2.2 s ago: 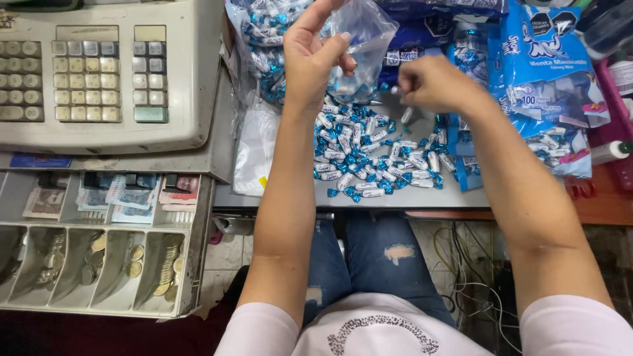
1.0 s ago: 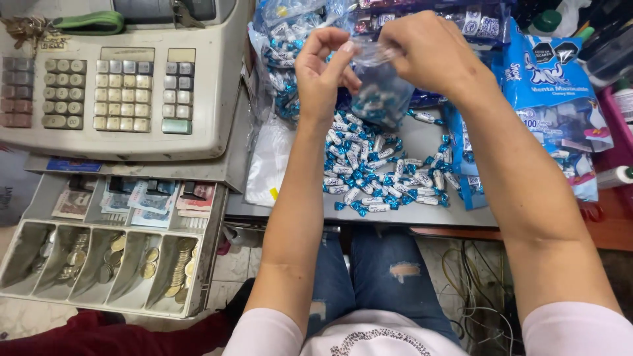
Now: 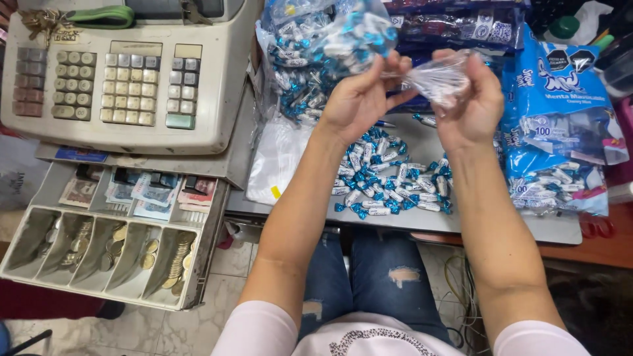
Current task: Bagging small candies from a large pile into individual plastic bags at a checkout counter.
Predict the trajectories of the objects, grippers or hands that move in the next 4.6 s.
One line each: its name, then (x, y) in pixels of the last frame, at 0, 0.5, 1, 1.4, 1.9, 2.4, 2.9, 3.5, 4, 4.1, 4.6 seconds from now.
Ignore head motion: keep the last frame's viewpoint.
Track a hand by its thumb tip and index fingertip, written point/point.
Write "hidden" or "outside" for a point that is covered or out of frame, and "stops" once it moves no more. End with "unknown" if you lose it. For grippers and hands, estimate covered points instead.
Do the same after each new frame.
clear plastic bag of candies: (361, 42) (365, 35) (407, 112) (408, 119) (405, 124) (402, 121) (397, 114) (395, 136) (401, 104) (395, 104) (296, 39)
left hand: (383, 62)/(396, 66) (390, 62)/(386, 69) (400, 68)/(410, 60) (413, 81)/(423, 68) (409, 79)/(415, 73) (415, 90)/(411, 90) (418, 79)/(415, 77) (433, 97)/(436, 96) (413, 71)/(407, 63) (409, 64)/(401, 51) (266, 93)/(267, 79)
right hand: (474, 56)/(461, 63) (401, 96)/(398, 90) (429, 73)/(424, 73) (423, 76)/(448, 60) (411, 89)/(434, 70) (416, 85)/(436, 75) (416, 75)/(414, 72) (445, 60)/(445, 62) (376, 128)/(385, 79) (363, 120)/(372, 67) (308, 48)/(309, 8)

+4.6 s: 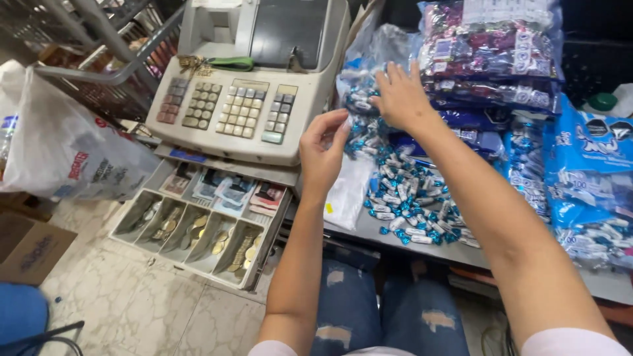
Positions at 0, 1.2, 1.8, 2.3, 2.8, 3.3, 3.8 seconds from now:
white pack of plastic bags: (349, 188) (338, 193) (357, 242) (363, 323) (371, 354) (388, 336) outside
left hand: (345, 128)/(348, 118) (361, 225)/(341, 203) (335, 214)/(338, 216) (359, 275)/(360, 289) (379, 321)/(375, 317) (404, 355)/(397, 327) outside
right hand: (372, 102)/(378, 74) (355, 173)/(347, 171) (376, 221)/(364, 215) (388, 311)/(386, 301) (401, 352)/(392, 353) (394, 341)/(397, 338) outside

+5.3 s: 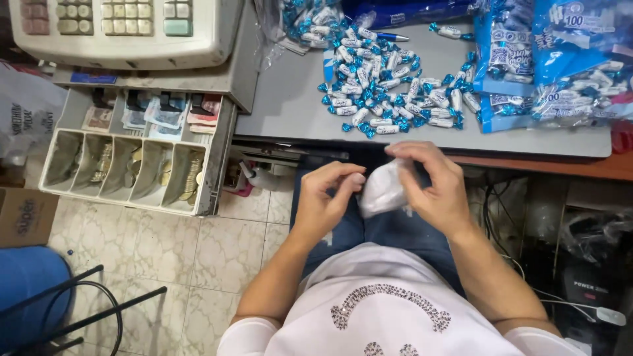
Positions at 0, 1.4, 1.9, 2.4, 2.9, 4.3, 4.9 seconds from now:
white pack of plastic bags: (386, 188) (391, 199) (392, 217) (410, 209) (381, 245) (373, 251) (370, 199)
left hand: (361, 177)/(365, 169) (371, 196)/(378, 214) (375, 206)/(379, 204) (392, 225)/(391, 215) (376, 234)/(373, 224) (361, 230)/(374, 224) (344, 186)/(352, 176)
right hand: (398, 164)/(396, 154) (386, 218)/(390, 206) (404, 210)/(402, 212) (403, 215)/(404, 215) (387, 235)/(382, 233) (375, 248)/(391, 254) (391, 217)/(396, 207)

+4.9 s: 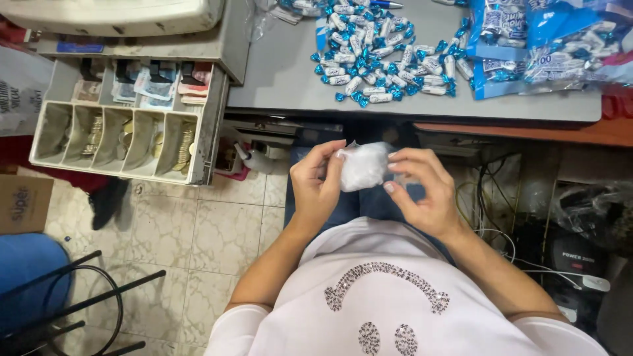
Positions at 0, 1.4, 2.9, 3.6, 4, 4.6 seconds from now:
white pack of plastic bags: (363, 166) (378, 178) (381, 223) (377, 226) (381, 209) (321, 93)
clear plastic bag: hidden hidden hidden hidden (379, 195) (501, 154)
left hand: (337, 155)/(345, 144) (376, 202)/(377, 180) (359, 227)/(368, 220) (374, 248)/(377, 224) (370, 210)/(370, 209) (297, 104)/(311, 80)
right hand: (384, 183)/(389, 172) (387, 190)/(382, 187) (398, 223)/(404, 224) (381, 228)/(389, 224) (399, 198)/(400, 200) (593, 138)/(606, 143)

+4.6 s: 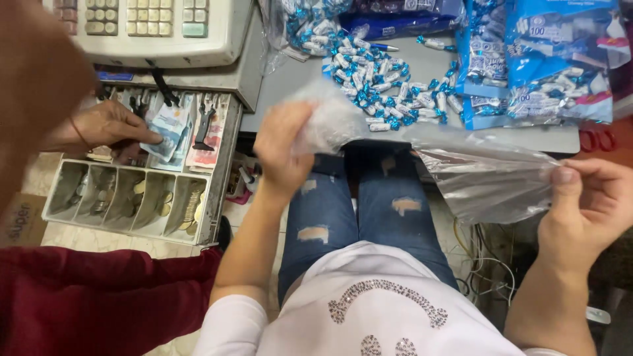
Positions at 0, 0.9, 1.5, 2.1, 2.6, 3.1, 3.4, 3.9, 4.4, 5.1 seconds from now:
white pack of plastic bags: (326, 119) (285, 91) stops
clear plastic bag: (490, 178) (436, 191) (442, 192) (453, 184) (432, 174) (400, 154) (382, 43) outside outside outside
blue and white wrapped candy: (435, 44) (435, 44) (435, 44) (435, 44) (435, 44) (435, 44) (421, 33) hidden hidden hidden
left hand: (305, 128)/(318, 108) (419, 176)/(445, 100) (423, 174)/(426, 135) (390, 173)/(392, 157) (394, 183)/(379, 160) (361, 154)/(374, 165) (341, 32)/(381, 19) outside outside outside
right hand: (569, 163)/(581, 168) (448, 181)/(450, 162) (455, 179)/(474, 147) (508, 160)/(538, 144) (467, 177)/(499, 159) (438, 148)/(444, 138) (438, 39)/(425, 41) outside (466, 86)/(431, 59) (419, 64)/(422, 53)

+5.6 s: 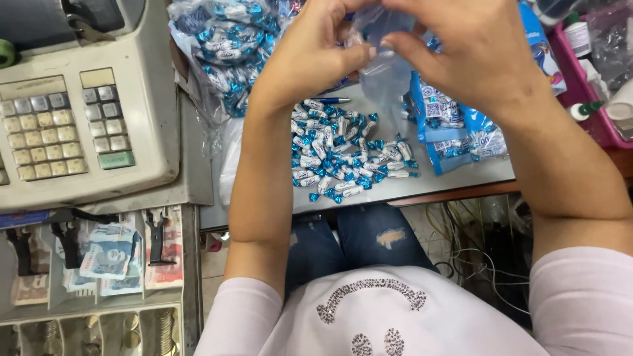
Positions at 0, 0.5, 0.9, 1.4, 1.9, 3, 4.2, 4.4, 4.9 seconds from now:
clear plastic bag: (386, 69) (366, 38) (356, 30) (385, 35) (369, 22) (368, 55) (368, 65) (354, 18) (345, 1)
few blue and white wrapped candies: hidden hidden (406, 98) (379, 18) hidden hidden hidden hidden hidden
pair of wrapped candies: hidden hidden hidden hidden hidden (378, 144) (355, 13) hidden hidden
left hand: (373, 51)/(392, 5) (352, 8)/(331, 13) (343, 6)/outside (370, 14)/outside (359, 14)/outside (357, 20)/(345, 33) (358, 19)/(334, 32) (342, 2)/outside outside

